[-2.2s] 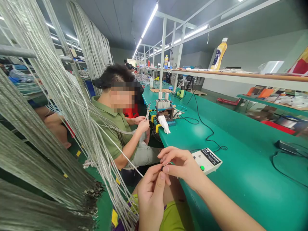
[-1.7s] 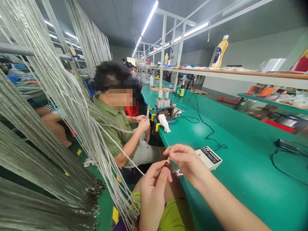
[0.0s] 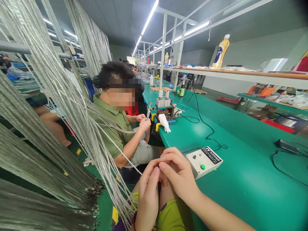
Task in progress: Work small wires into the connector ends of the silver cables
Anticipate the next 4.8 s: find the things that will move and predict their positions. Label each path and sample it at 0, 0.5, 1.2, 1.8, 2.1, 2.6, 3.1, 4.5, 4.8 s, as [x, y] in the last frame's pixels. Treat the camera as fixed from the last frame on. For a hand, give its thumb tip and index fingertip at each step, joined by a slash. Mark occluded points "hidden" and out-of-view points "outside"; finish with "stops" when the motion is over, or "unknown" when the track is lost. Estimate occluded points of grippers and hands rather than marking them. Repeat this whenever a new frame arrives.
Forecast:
silver cable with small wires at its end: [159, 164] [162, 165] [168, 182] [162, 168] [167, 169] [172, 173] [168, 175] [168, 172] [165, 175]
left hand: [158, 167]/[162, 161] [161, 166]/[164, 178] [162, 178]/[169, 194] [160, 169]/[163, 171] [166, 171]/[170, 174] [170, 173]/[172, 177] [167, 177]/[169, 177] [166, 171]/[169, 178] [163, 172]/[165, 178]
right hand: [160, 163]/[158, 166] [163, 159]/[166, 169] [174, 161]/[180, 171] [163, 170]/[177, 181] [170, 170]/[182, 176] [176, 175]/[179, 180] [172, 178]/[174, 181] [175, 177]/[174, 183] [171, 176]/[171, 181]

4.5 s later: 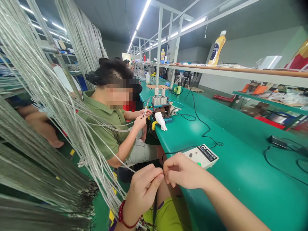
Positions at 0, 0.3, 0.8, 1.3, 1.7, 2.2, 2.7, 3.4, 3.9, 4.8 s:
silver cable with small wires at its end: [164, 173] [160, 177] [153, 175] [160, 178] [157, 172] [160, 171] [159, 177] [159, 173] [149, 169] [158, 176]
left hand: [161, 173]/[165, 179] [158, 174]/[161, 180] [150, 174]/[154, 178] [156, 175]/[159, 184] [155, 174]/[158, 184] [155, 171]/[158, 180] [155, 174]/[159, 182] [155, 171]/[157, 180] [146, 169]/[150, 174] [153, 174]/[156, 182]
right hand: [171, 178]/[170, 184] [166, 177]/[166, 183] [216, 165]/[223, 187] [167, 184]/[167, 190] [160, 180]/[170, 178] [168, 164]/[176, 166] [160, 162]/[168, 186] [163, 176]/[169, 180] [202, 161]/[210, 174] [160, 181]/[162, 190]

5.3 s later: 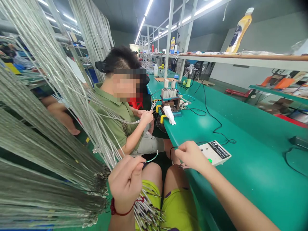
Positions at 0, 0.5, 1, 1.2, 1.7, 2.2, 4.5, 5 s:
silver cable with small wires at its end: [145, 162] [171, 167] [168, 170] [162, 165] [170, 172] [166, 168] [163, 172] [142, 170]
left hand: [143, 161]/[148, 162] [169, 164]/[169, 171] [165, 167]/[166, 170] [159, 161]/[160, 166] [167, 170]/[169, 173] [162, 165]/[166, 169] [154, 164]/[151, 163] [131, 172]/[139, 169]
right hand: [177, 156]/[185, 160] [175, 172]/[174, 184] [174, 176]/[172, 187] [191, 175]/[192, 190] [175, 171]/[172, 177] [170, 169]/[175, 173] [170, 175]/[178, 177] [176, 158]/[181, 167]

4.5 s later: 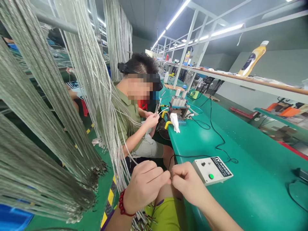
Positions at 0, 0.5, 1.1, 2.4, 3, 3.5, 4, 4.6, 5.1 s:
silver cable with small wires at its end: [170, 176] [153, 170] [106, 172] [183, 174] [185, 176] [177, 169] [181, 173] [180, 169] [184, 171]
left hand: [166, 165]/[162, 165] [144, 170]/[150, 168] [98, 174]/[111, 171] [179, 173]/[176, 189] [181, 176]/[178, 186] [175, 169]/[172, 171] [179, 173]/[164, 166] [179, 168]/[172, 168] [180, 172]/[186, 172]
right hand: [175, 181]/[183, 185] [182, 165]/[185, 175] [146, 210]/[149, 212] [188, 169]/[187, 173] [199, 164]/[198, 167] [198, 161]/[194, 160] [185, 170]/[185, 177] [185, 169]/[185, 177] [185, 165]/[184, 176]

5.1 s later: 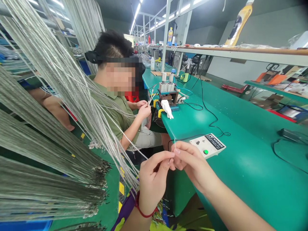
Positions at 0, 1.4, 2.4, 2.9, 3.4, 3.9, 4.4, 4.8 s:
silver cable with small wires at its end: [174, 155] [170, 157] [175, 158] [177, 157] [163, 153] [168, 152] [183, 155] [185, 154]
left hand: [171, 157]/[175, 155] [167, 157]/[171, 158] [170, 153]/[165, 165] [172, 159]/[170, 168] [160, 151]/[167, 156] [167, 154]/[174, 155] [181, 163]/[191, 157] [182, 164]/[191, 158]
right hand: [172, 149]/[174, 159] [171, 157]/[173, 159] [182, 149]/[180, 149] [186, 142]/[180, 152] [181, 139]/[163, 144] [167, 154]/[161, 149] [186, 150]/[179, 153] [190, 142]/[186, 150]

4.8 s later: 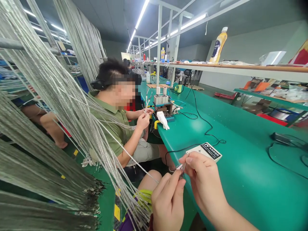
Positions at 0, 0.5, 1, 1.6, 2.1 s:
silver cable with small wires at its end: [181, 168] [168, 170] [171, 172] [176, 173] [171, 171]
right hand: [185, 156]/[182, 164] [169, 167]/[168, 165] [173, 170]/[174, 172] [183, 158]/[183, 160] [179, 160]/[176, 157]

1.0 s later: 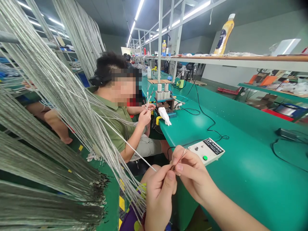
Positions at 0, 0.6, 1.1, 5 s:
left hand: [169, 172]/[175, 186] [172, 171]/[183, 172] [169, 168]/[178, 175] [168, 173]/[179, 182]
right hand: [176, 165]/[176, 167] [186, 153]/[185, 155] [182, 155]/[178, 152] [174, 167]/[173, 166]

